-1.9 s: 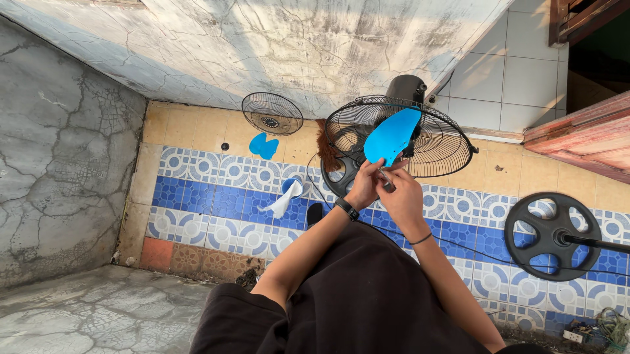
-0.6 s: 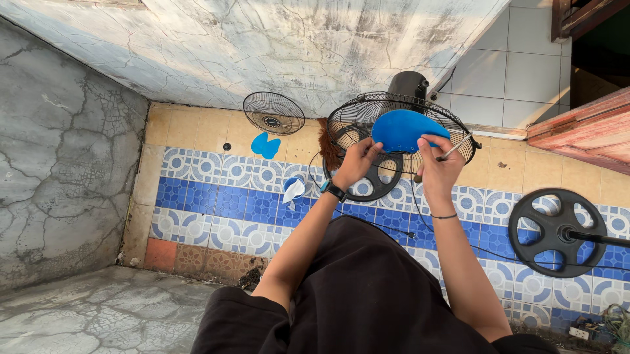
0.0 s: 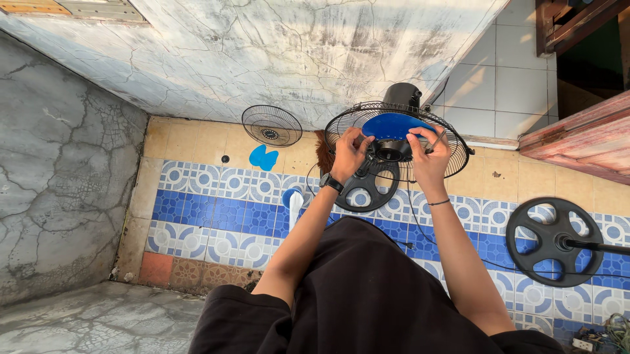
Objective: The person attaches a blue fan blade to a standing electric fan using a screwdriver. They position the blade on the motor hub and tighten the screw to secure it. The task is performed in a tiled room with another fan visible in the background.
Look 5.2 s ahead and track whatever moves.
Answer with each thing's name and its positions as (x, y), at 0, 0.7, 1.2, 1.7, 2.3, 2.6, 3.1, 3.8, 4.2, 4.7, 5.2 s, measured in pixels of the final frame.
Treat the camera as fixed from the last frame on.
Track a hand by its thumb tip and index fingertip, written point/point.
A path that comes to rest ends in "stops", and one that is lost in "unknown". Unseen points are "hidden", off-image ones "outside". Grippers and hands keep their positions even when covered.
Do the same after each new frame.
blue fan blade: (396, 126) (394, 134) (392, 134) (391, 132) (391, 132) (388, 131) (387, 134) (387, 148) (401, 170) (439, 177) (441, 162)
screwdriver: (433, 144) (428, 148) (424, 150) (410, 164) (407, 157) (405, 154) (402, 158) (403, 171) (423, 189) (423, 203) (420, 197)
left hand: (372, 139)/(367, 136) (372, 146)/(366, 143) (374, 146)/(364, 148) (373, 145)/(365, 144) (375, 144)/(371, 141) (374, 144)/(372, 139) (373, 150)/(371, 147) (376, 161)/(374, 161) (383, 170)/(385, 136) (360, 156)/(357, 150) (375, 142)/(374, 139)
right hand: (408, 135)/(413, 132) (405, 141)/(409, 137) (405, 138)/(409, 134) (390, 168)/(392, 164) (382, 156)/(384, 152) (379, 149)/(380, 146) (377, 153)/(378, 151) (380, 161)/(383, 161) (402, 181)/(404, 183) (417, 181)/(419, 179) (413, 172)/(416, 172)

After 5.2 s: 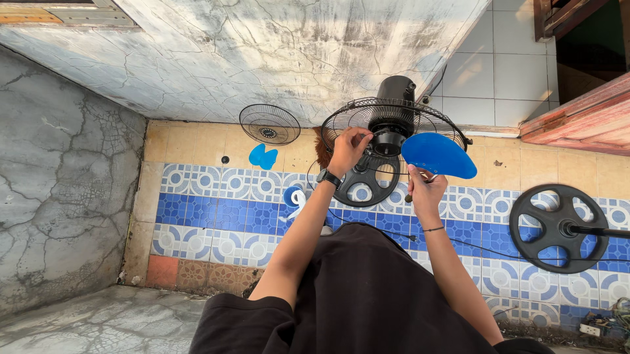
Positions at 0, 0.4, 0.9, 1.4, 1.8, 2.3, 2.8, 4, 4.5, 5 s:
blue fan blade: (437, 154) (423, 152) (405, 134) (410, 146) (409, 164) (403, 161) (401, 164) (391, 152) (390, 148) (385, 150)
screwdriver: (417, 190) (407, 185) (400, 175) (409, 186) (409, 188) (395, 188) (448, 197) (432, 157) (429, 155) (421, 156)
left hand: (370, 137)/(369, 134) (378, 148)/(378, 140) (382, 147)/(378, 144) (388, 159)/(387, 152) (379, 170)/(386, 157) (374, 166)/(382, 154) (369, 162)/(379, 151) (369, 151)/(369, 136) (369, 148)/(371, 131) (371, 153)/(374, 131)
right hand: (410, 166)/(412, 165) (397, 160)/(399, 159) (383, 147)/(387, 148) (394, 158)/(397, 157) (404, 183)/(399, 178) (387, 188)/(392, 181) (424, 186)/(434, 183) (420, 154)/(424, 151) (418, 151)/(424, 148) (414, 151)/(419, 146)

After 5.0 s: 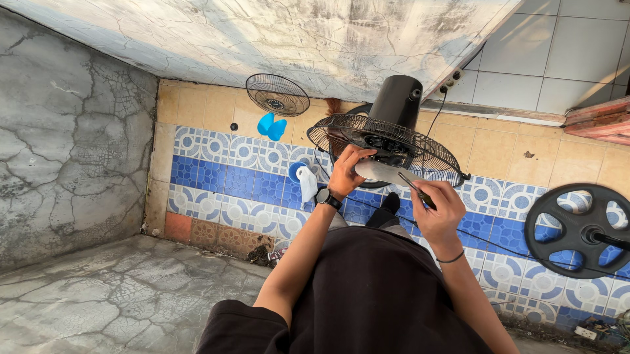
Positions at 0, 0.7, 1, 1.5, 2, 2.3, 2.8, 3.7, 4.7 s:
blue fan blade: (385, 172) (383, 172) (385, 166) (388, 157) (398, 158) (406, 159) (409, 158) (414, 160) (403, 166)
screwdriver: (418, 193) (409, 191) (420, 183) (427, 176) (430, 176) (433, 180) (386, 202) (381, 194) (372, 193)
left hand: (369, 172)/(374, 150) (363, 171)/(369, 152) (363, 165)/(367, 154) (370, 160)/(370, 150) (372, 158)/(369, 154) (375, 156)/(367, 157) (377, 157)/(367, 157) (379, 159)/(369, 158) (372, 165)/(361, 164)
right hand: (412, 185)/(417, 183) (407, 182)/(408, 177) (416, 180)/(420, 177) (416, 166)/(429, 168) (419, 165)/(431, 166) (421, 173)/(436, 169) (383, 203)/(390, 198) (377, 195)/(383, 195) (368, 197)/(366, 197)

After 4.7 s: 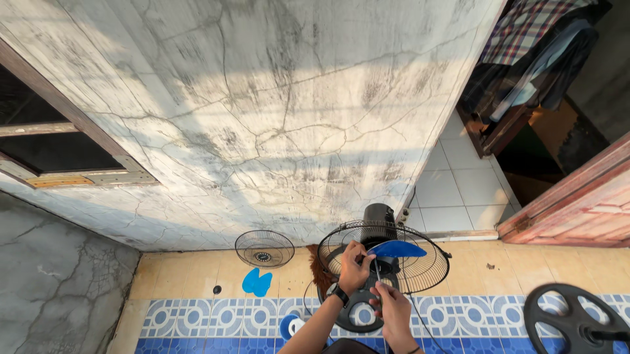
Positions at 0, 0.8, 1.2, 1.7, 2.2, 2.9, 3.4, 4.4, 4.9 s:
blue fan blade: (397, 249) (388, 226) (392, 235) (393, 240) (394, 240) (395, 239) (392, 238) (400, 240) (400, 241)
screwdriver: (380, 281) (374, 263) (376, 273) (374, 278) (374, 279) (378, 278) (378, 276) (387, 274) (382, 278)
left hand: (373, 255)/(363, 257) (364, 235)/(354, 239) (368, 242)/(359, 246) (369, 246)/(358, 250) (370, 247)/(361, 250) (371, 246)/(361, 249) (369, 246)/(358, 249) (374, 246)/(365, 247) (374, 245)/(364, 247)
right hand: (378, 286)/(376, 287) (373, 264)/(370, 269) (374, 276)/(377, 273) (374, 281)/(375, 281) (378, 279)/(367, 282) (377, 280)/(377, 284) (383, 274)/(375, 283) (384, 278)/(393, 279) (383, 278)/(382, 287)

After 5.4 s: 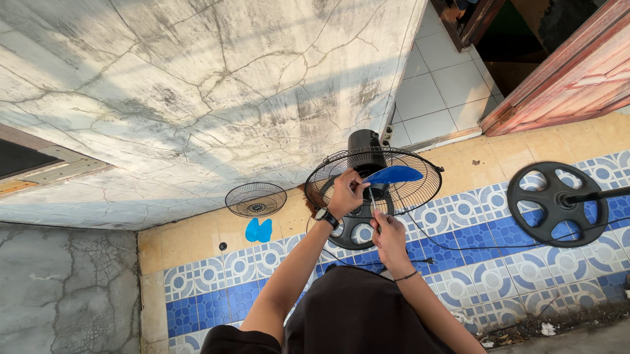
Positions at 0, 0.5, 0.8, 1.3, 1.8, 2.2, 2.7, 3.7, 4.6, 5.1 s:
blue fan blade: (394, 174) (392, 172) (393, 172) (393, 173) (394, 171) (395, 173) (397, 173) (416, 193) (402, 206) (379, 215)
screwdriver: (375, 211) (377, 211) (376, 213) (379, 211) (376, 209) (380, 210) (375, 212) (412, 236) (446, 232) (450, 232)
left hand: (366, 182)/(357, 186) (365, 182)/(356, 185) (366, 180)/(356, 183) (366, 181)/(356, 185) (367, 182)/(358, 185) (367, 182)/(358, 186) (370, 179)/(360, 182) (363, 197)/(358, 197) (360, 210)/(353, 204) (374, 198)/(363, 188)
right hand: (378, 211)/(373, 218) (372, 214)/(380, 215) (379, 208)/(377, 214) (375, 212)/(380, 210) (374, 213)/(375, 212) (378, 211)/(379, 209) (380, 209)/(374, 210) (406, 240)/(408, 239) (441, 231)/(440, 230) (445, 230)/(445, 230)

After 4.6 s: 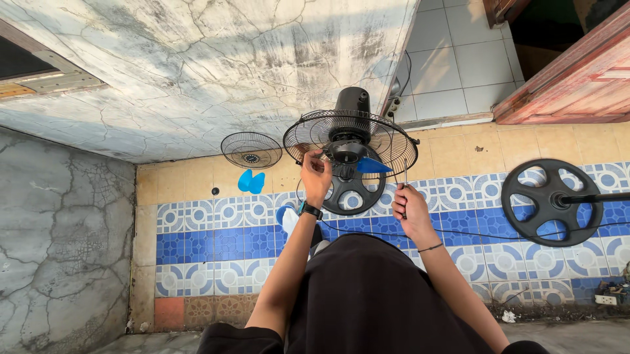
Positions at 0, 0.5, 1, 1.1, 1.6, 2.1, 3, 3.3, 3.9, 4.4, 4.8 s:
blue fan blade: (372, 166) (346, 169) (320, 152) (320, 152) (326, 139) (340, 135) (357, 133) (357, 133) (366, 131) (364, 129) (359, 131)
screwdriver: (405, 193) (409, 193) (409, 196) (407, 194) (399, 191) (379, 179) (340, 161) (336, 166) (362, 155) (389, 151) (383, 149)
left hand: (328, 160)/(322, 153) (341, 149)/(332, 136) (330, 188)/(324, 196) (327, 192)/(323, 194) (335, 155)/(326, 166) (324, 150)/(325, 159) (316, 152)/(330, 142) (317, 148)/(333, 141) (345, 153)/(339, 142) (352, 139)/(348, 133) (349, 141)/(347, 139)
right hand: (399, 191)/(399, 190) (404, 191)/(404, 191) (404, 196)/(404, 196) (402, 196)/(402, 196) (394, 192)/(394, 193) (372, 189)/(374, 191) (332, 173)/(334, 165) (332, 174)/(335, 167) (354, 161)/(359, 162) (374, 157)/(376, 153) (371, 155)/(372, 150)

